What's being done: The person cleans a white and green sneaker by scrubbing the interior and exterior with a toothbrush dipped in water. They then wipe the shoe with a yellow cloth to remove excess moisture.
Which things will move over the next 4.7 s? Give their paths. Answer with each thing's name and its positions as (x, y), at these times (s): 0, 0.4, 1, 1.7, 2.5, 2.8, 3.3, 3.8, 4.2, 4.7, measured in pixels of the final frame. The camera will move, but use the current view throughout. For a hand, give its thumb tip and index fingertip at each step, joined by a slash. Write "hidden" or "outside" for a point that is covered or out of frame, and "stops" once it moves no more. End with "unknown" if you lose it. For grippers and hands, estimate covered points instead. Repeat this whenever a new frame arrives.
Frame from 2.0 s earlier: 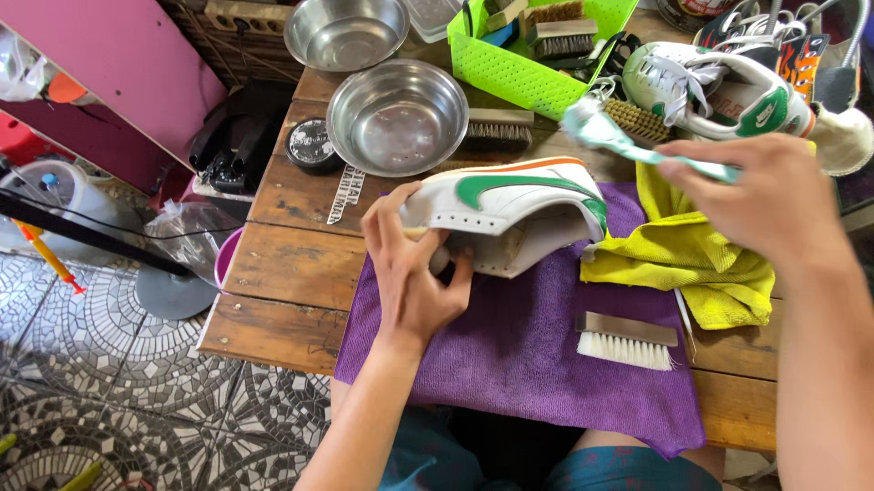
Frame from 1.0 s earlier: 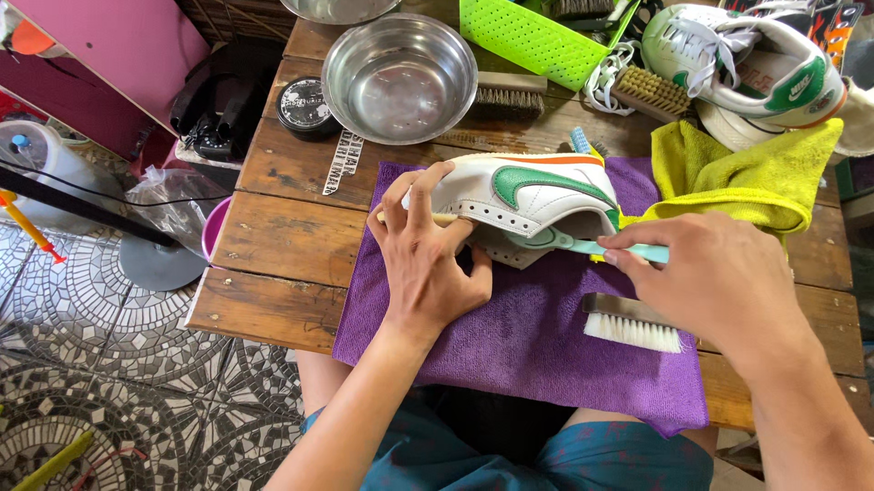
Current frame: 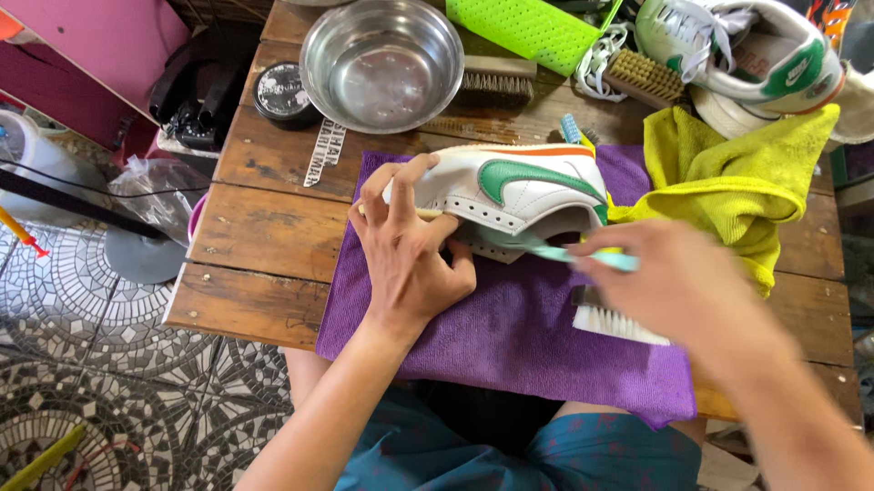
mint green toothbrush: (563, 255) (582, 254) (524, 252) (521, 242) (535, 258) (526, 250) (585, 259) (524, 245) (525, 250) (588, 259)
left hand: (450, 252)/(454, 238) (453, 254)/(450, 240) (455, 249)/(446, 242) (450, 251)/(445, 242) (449, 250)/(441, 249) (449, 250)/(439, 247) (451, 249)/(447, 246) (449, 251)/(439, 252) (452, 254)/(452, 237) (453, 247)/(453, 239)
right hand: (593, 269)/(575, 262) (608, 264)/(587, 255) (533, 260)/(526, 259) (528, 252)/(519, 247) (534, 261)/(528, 254) (530, 258)/(522, 255) (597, 263)/(590, 259) (538, 254)/(538, 252) (535, 258)/(530, 256) (599, 264)/(589, 264)

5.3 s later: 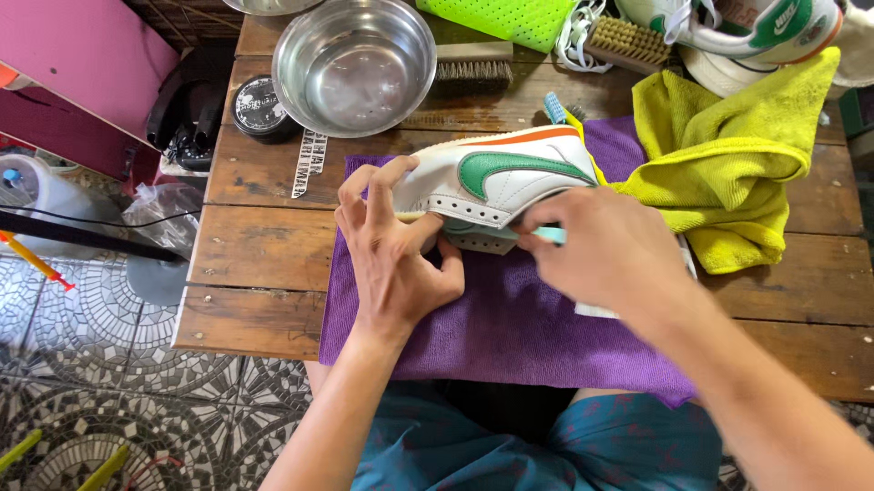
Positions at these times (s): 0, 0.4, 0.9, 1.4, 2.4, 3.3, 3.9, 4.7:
mint green toothbrush: (516, 235) (529, 235) (538, 239) (604, 244) (516, 235) (512, 233) (579, 240) (618, 98)
left hand: (440, 249)/(436, 236) (458, 228)/(442, 232) (447, 240)/(441, 226) (449, 238)/(439, 232) (443, 248)/(433, 237) (439, 249)/(434, 239) (437, 241)/(431, 238) (431, 219)/(433, 202)
right hand: (528, 242)/(520, 238) (541, 243)/(534, 235) (546, 248)/(545, 237) (609, 254)/(607, 240) (522, 245)/(511, 239) (520, 241)/(511, 236) (593, 240)/(582, 243) (648, 109)/(630, 86)

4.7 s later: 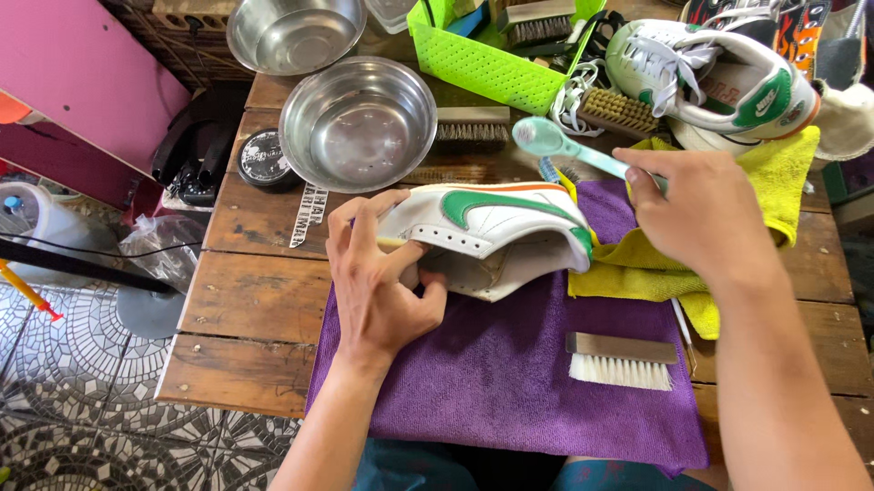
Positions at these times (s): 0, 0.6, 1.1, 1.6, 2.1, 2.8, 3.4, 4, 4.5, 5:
mint green toothbrush: (608, 164) (597, 178) (584, 205) (584, 205) (584, 205) (584, 205) (584, 205) (594, 186) (598, 167) (599, 111)
yellow cloth: (696, 239) (696, 239) (644, 249) (593, 285) (613, 285) (616, 278) (656, 272) (696, 275) stops
left hand: (425, 277)/(426, 260) (421, 272)/(422, 254) (428, 285)/(414, 274) (427, 296)/(434, 263) (425, 301)/(432, 278) (429, 303)/(433, 278) (421, 292)/(414, 284) (442, 288)/(431, 276) (429, 286)/(418, 275) (425, 292)/(414, 277)
right hand: (636, 174)/(619, 151) (609, 276)/(619, 236) (596, 266)/(624, 258) (444, 320)/(443, 309) (450, 306)/(460, 313) (479, 306)/(455, 289) (638, 307)/(598, 276) (605, 197)/(605, 178) (613, 173)/(619, 174) (610, 120)/(634, 120)

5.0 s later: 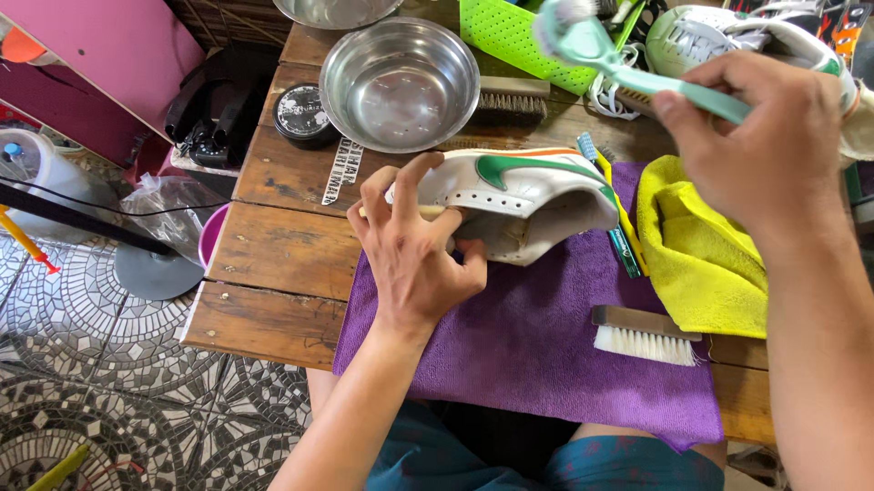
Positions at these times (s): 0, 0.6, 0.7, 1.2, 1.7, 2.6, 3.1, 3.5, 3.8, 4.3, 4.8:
white and green unlaced sneaker: (512, 195) (496, 210) (494, 214) (492, 198) (500, 201) (421, 263) (439, 243) (491, 164) (492, 164) (524, 193) (520, 192)
mint green toothbrush: (655, 85) (497, 84) (492, 85) (491, 85) (534, 86) (678, 199) (687, 294) (685, 363) (628, 353) (560, 334) (575, 358)
left hand: (464, 253)/(455, 238) (439, 253)/(410, 211) (469, 274)/(427, 199) (442, 263)/(427, 172) (454, 241)/(433, 197) (408, 285)/(349, 197) (311, 316)/(403, 125) (418, 165)/(496, 128) (428, 174)/(490, 139) (490, 189)/(518, 192) (491, 200)/(514, 207)
right hand: (661, 96)/(685, 98) (494, 90)/(515, 85) (492, 89)/(511, 84) (492, 92)/(512, 87) (534, 95)/(550, 80) (666, 205)/(689, 181) (708, 323)/(695, 294) (710, 396)/(687, 353) (657, 391)/(627, 346) (595, 385)/(569, 325) (616, 400)/(572, 354)

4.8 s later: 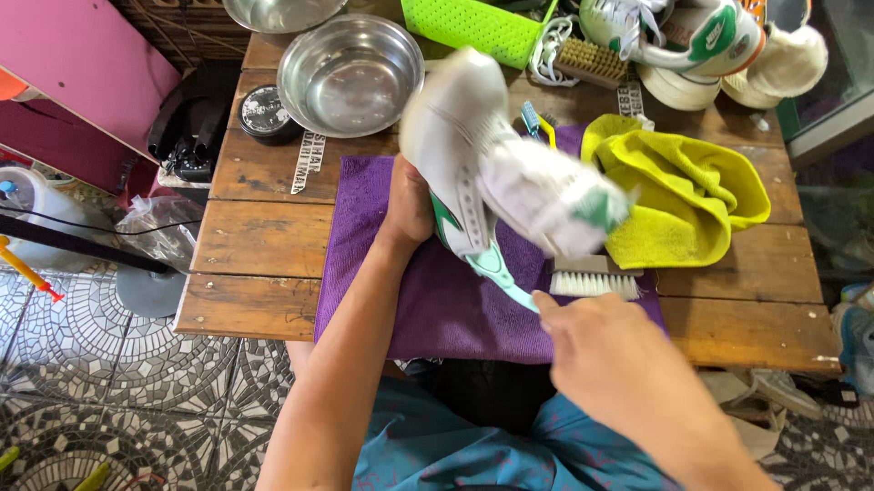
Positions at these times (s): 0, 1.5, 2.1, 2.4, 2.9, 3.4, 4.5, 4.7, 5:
white and green unlaced sneaker: (464, 157) (489, 157) (457, 142) (464, 149) (494, 160) (489, 158) (475, 150) (468, 143) (485, 153)
mint green toothbrush: (533, 303) (534, 293) (510, 287) (518, 282) (530, 284) (519, 266) (526, 294) (521, 292) (521, 272)
left hand: (434, 164)/(465, 174) (438, 154)/(451, 180) (406, 152)/(458, 144) (406, 150)/(455, 137) (436, 163)/(476, 172) (437, 160)/(465, 178) (426, 147)/(462, 177) (415, 140)/(464, 171) (428, 159)/(475, 165)
right hand: (571, 334)/(533, 302) (541, 308)/(520, 289) (508, 297)/(495, 274) (547, 299)/(515, 285) (572, 334)/(536, 278) (563, 300)/(528, 263) (529, 309)/(504, 280) (517, 307)/(499, 278) (569, 305)/(527, 262)

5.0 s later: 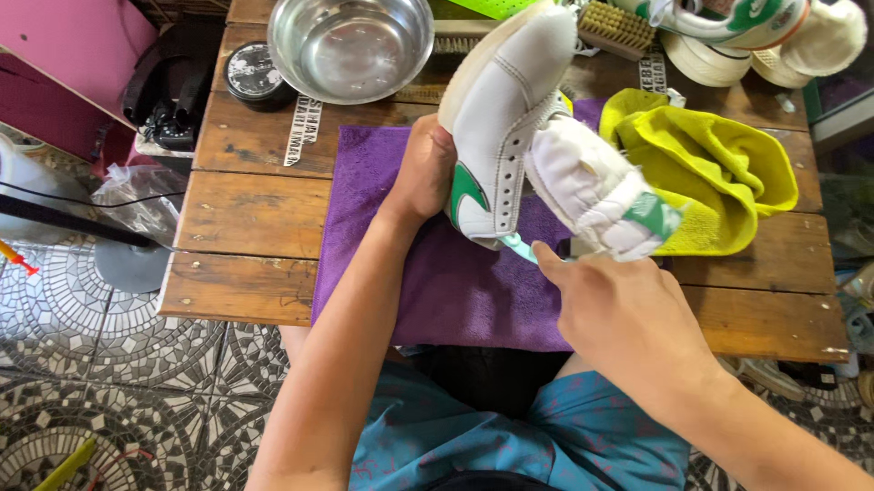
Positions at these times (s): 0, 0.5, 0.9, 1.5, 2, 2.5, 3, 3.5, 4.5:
white and green unlaced sneaker: (501, 125) (521, 123) (535, 125) (487, 163) (486, 162) (483, 159) (483, 158) (476, 161) (503, 63)
mint green toothbrush: (533, 256) (555, 281) (568, 260) (562, 225) (557, 237) (564, 210) (565, 202) (596, 221) (519, 215)
left hand: (440, 130)/(487, 139) (469, 115)/(457, 147) (509, 85)/(470, 158) (501, 102)/(439, 158) (496, 102)/(439, 157) (487, 100)/(450, 162) (487, 98)/(449, 173) (478, 104)/(449, 189) (449, 30)/(510, 37)
right hand: (583, 293)/(539, 246) (587, 330)/(551, 269) (559, 258)/(551, 246) (559, 230)/(557, 223) (554, 235)/(549, 233) (557, 213)/(575, 210) (560, 205)/(574, 204) (590, 223)/(599, 220) (629, 122)/(665, 64)

